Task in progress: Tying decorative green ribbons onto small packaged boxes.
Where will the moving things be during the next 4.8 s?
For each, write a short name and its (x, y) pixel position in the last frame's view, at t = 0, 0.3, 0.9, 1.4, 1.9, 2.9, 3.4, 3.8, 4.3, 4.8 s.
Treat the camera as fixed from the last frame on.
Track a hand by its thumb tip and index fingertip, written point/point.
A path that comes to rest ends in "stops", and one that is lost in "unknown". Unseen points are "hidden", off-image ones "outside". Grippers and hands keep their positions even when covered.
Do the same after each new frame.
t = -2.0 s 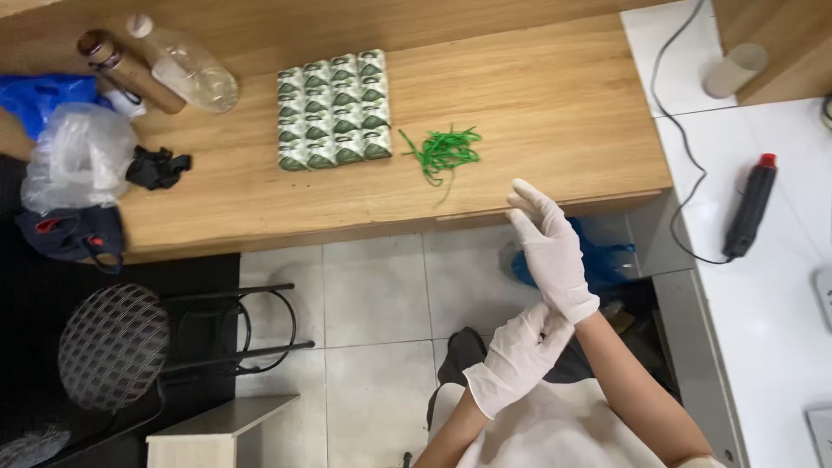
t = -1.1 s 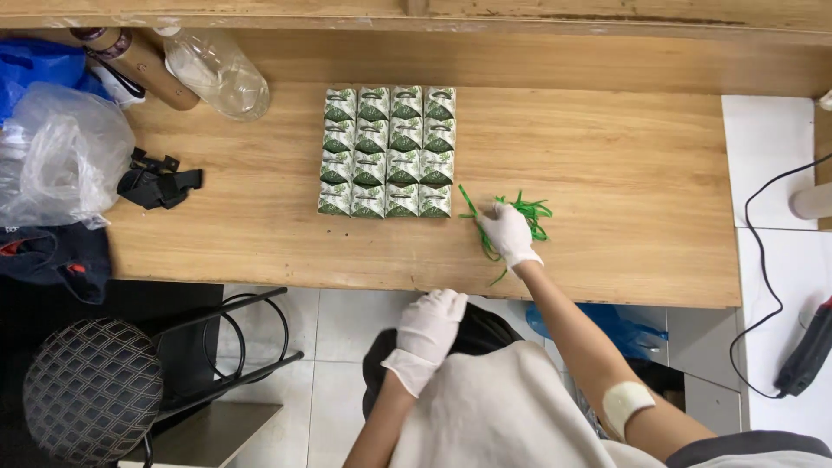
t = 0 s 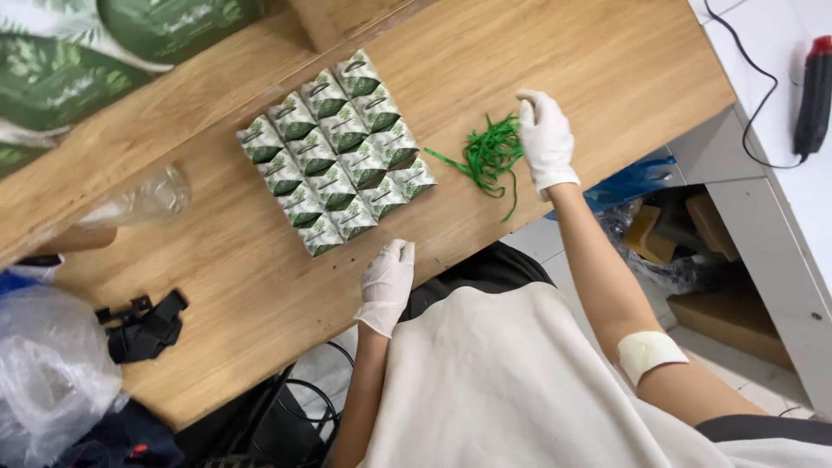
small green and white leaf-print box: (413, 178) (413, 178) (415, 181) (428, 198) (442, 208) (445, 215) (444, 218) (446, 210) (446, 210) (452, 205)
green ribbon strand: (514, 198) (498, 184) (558, 129) (586, 114) (474, 228) (451, 223) (445, 219) (441, 210) (452, 205) (445, 201)
left hand: (414, 247)/(408, 251) (401, 231)/(396, 232) (418, 186)/(407, 173) (428, 191)/(419, 192) (431, 212)/(421, 213) (439, 219)/(438, 209) (428, 226)/(423, 225) (393, 208)/(395, 205) (449, 202)/(444, 189) (466, 205)/(459, 187)
right hand: (520, 108)/(519, 102) (513, 202)/(499, 199) (621, 112)/(617, 110) (606, 194)/(600, 187) (498, 223)/(503, 221) (449, 215)/(451, 209) (467, 221)/(472, 203) (494, 209)/(494, 203) (482, 196)/(476, 195) (479, 196)/(472, 171)

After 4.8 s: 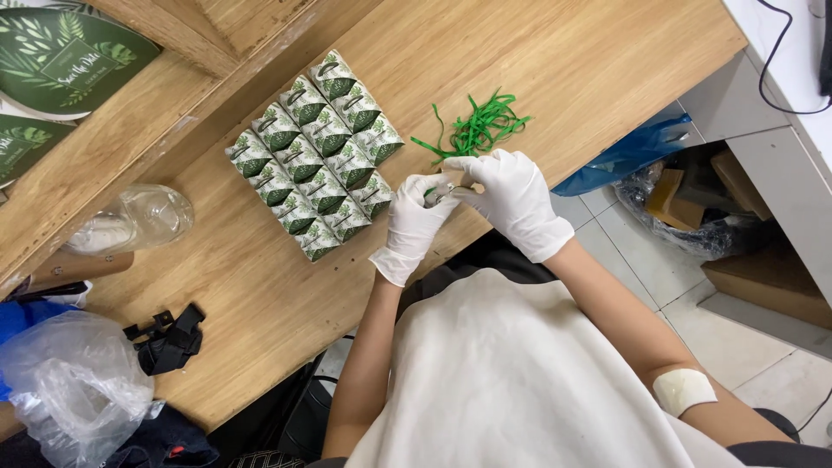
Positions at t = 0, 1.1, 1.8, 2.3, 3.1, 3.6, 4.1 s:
small green and white leaf-print box: (438, 198) (440, 217) (427, 212) (431, 217) (431, 198) stops
green ribbon strand: (439, 192) (436, 199) (420, 216) (426, 213) (440, 193) (432, 200) (431, 198)
left hand: (454, 197)/(445, 178) (427, 194)/(430, 191) (425, 227)/(424, 222) (421, 236)/(397, 212) (432, 216)/(420, 191) (426, 215)/(419, 219) (414, 186)/(421, 185)
right hand: (462, 187)/(451, 162) (451, 188)/(451, 192) (432, 205)/(428, 203) (442, 198)/(434, 203) (462, 202)/(445, 170) (449, 201)/(454, 193) (442, 201)/(446, 193)

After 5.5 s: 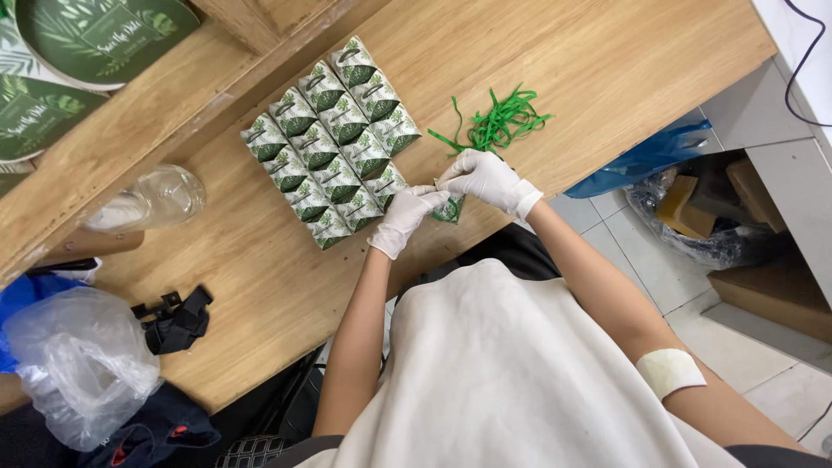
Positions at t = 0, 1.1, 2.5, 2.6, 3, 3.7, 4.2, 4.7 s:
small green and white leaf-print box: (447, 205) (441, 202) (451, 229) (449, 232) (446, 220) (445, 200) (435, 204) (432, 191)
green ribbon strand: (446, 199) (443, 190) (440, 200) (440, 198) (443, 206) (445, 202) (434, 205) (431, 191)
left hand: (445, 196)/(446, 192) (441, 186)/(437, 183) (433, 194)/(423, 180) (436, 196)/(427, 180) (436, 200)/(431, 186) (428, 211)/(422, 208) (442, 229)/(415, 200) (436, 210)/(418, 183)
right hand: (446, 189)/(443, 184) (447, 185)/(454, 185) (457, 187)/(443, 178) (449, 197)/(441, 187) (448, 201)/(445, 199) (469, 199)/(478, 197) (451, 206)/(440, 175) (449, 202)/(439, 156)

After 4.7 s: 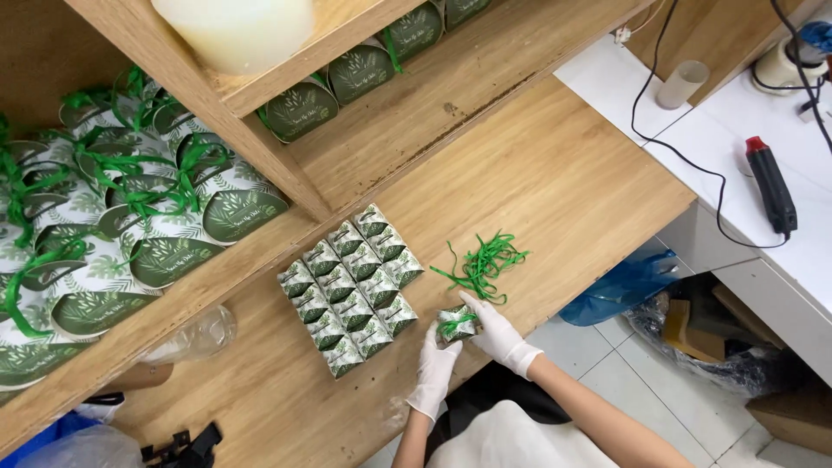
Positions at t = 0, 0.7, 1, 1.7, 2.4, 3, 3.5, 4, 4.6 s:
small green and white leaf-print box: (456, 324) (630, 7) outside hidden hidden hidden hidden hidden hidden
small green and white leaf-print box: (397, 315) (397, 315) (397, 315) (397, 315) (397, 315) (397, 315) (397, 315) (397, 312) (439, 325)
green ribbon strand: (455, 324) outside hidden hidden hidden hidden hidden hidden hidden
left hand: (460, 342)/(442, 318) (639, 223)/(613, 161) (695, 164)/(663, 110) (683, 213)/(625, 192) (588, 313)/(573, 323) (434, 336)/(431, 342) (430, 351)/(424, 357) (399, 319)/(390, 316) (438, 325)/(432, 332)
right hand: (472, 333)/(461, 294) (640, 50)/outside outside (646, 65)/(654, 1) (516, 241)/(493, 246) (462, 287)/(461, 275) (444, 276)/(449, 271) (448, 276)/(451, 268) (467, 266)/(470, 265)

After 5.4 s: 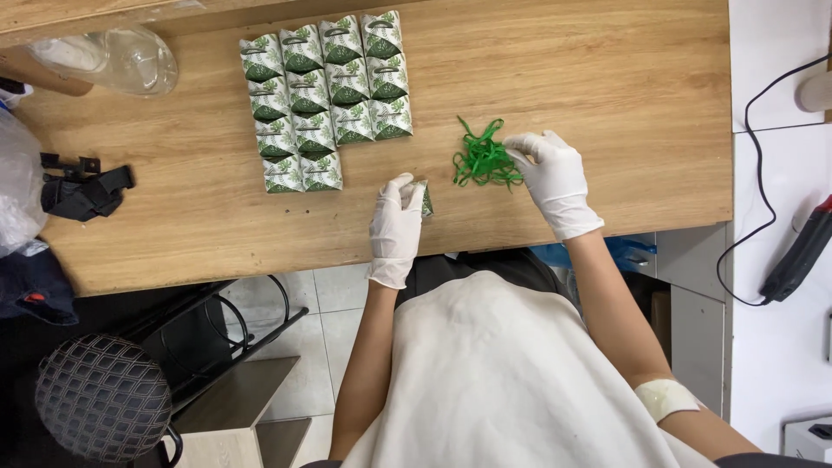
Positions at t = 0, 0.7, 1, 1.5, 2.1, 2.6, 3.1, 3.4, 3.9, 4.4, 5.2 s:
small green and white leaf-print box: (419, 199) (411, 202) (411, 202) (412, 202) (407, 209) (407, 209) (410, 211) (421, 214) (409, 248) hidden hidden
green ribbon strand: (501, 152) (429, 199) (424, 200) (420, 201) (413, 204) (430, 196) (413, 209) (422, 219) (411, 237) (384, 232) (426, 244)
left hand: (420, 192)/(409, 180) (403, 215)/(396, 201) (403, 214)/(400, 197) (410, 213)/(402, 208) (352, 221)/(345, 223) (383, 206)/(375, 200) (428, 206)/(426, 192) (418, 211)/(422, 200) (412, 227)/(413, 217) (358, 230)/(368, 229) (416, 258)/(414, 251)
right hand: (508, 154)/(509, 140) (438, 197)/(443, 196) (432, 198)/(441, 193) (420, 205)/(425, 199) (484, 191)/(485, 186) (473, 184)/(474, 178) (432, 211)/(421, 180) (438, 191)/(432, 174) (407, 201)/(410, 203) (408, 217)/(408, 220) (413, 225)/(408, 227)

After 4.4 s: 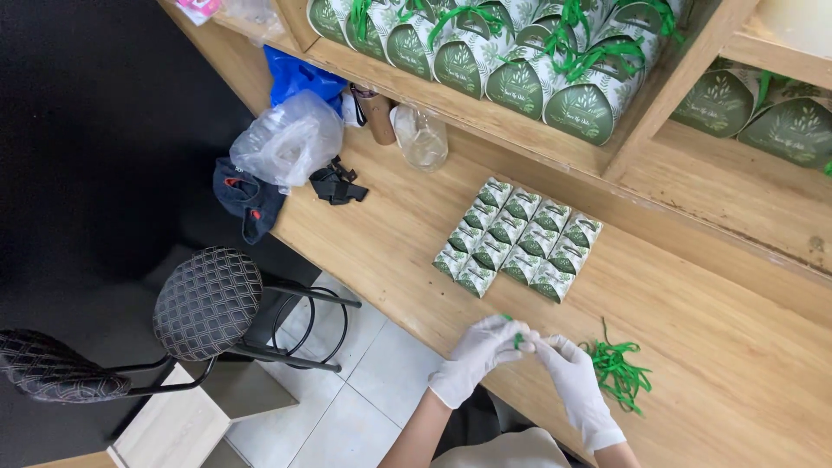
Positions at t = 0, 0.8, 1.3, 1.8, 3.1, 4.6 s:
green ribbon strand: (517, 338) (540, 372) (527, 354) (518, 355) (531, 359) (535, 362)
left hand: (507, 319)/(513, 324) (533, 371)/(535, 365) (471, 336)/(471, 338) (460, 343)/(445, 320) (522, 342)/(523, 353) (521, 353)/(516, 343)
right hand: (539, 344)/(535, 347) (536, 354)/(527, 354) (595, 355)/(589, 356) (583, 379)/(606, 368) (549, 363)/(551, 356) (550, 362)/(547, 359)

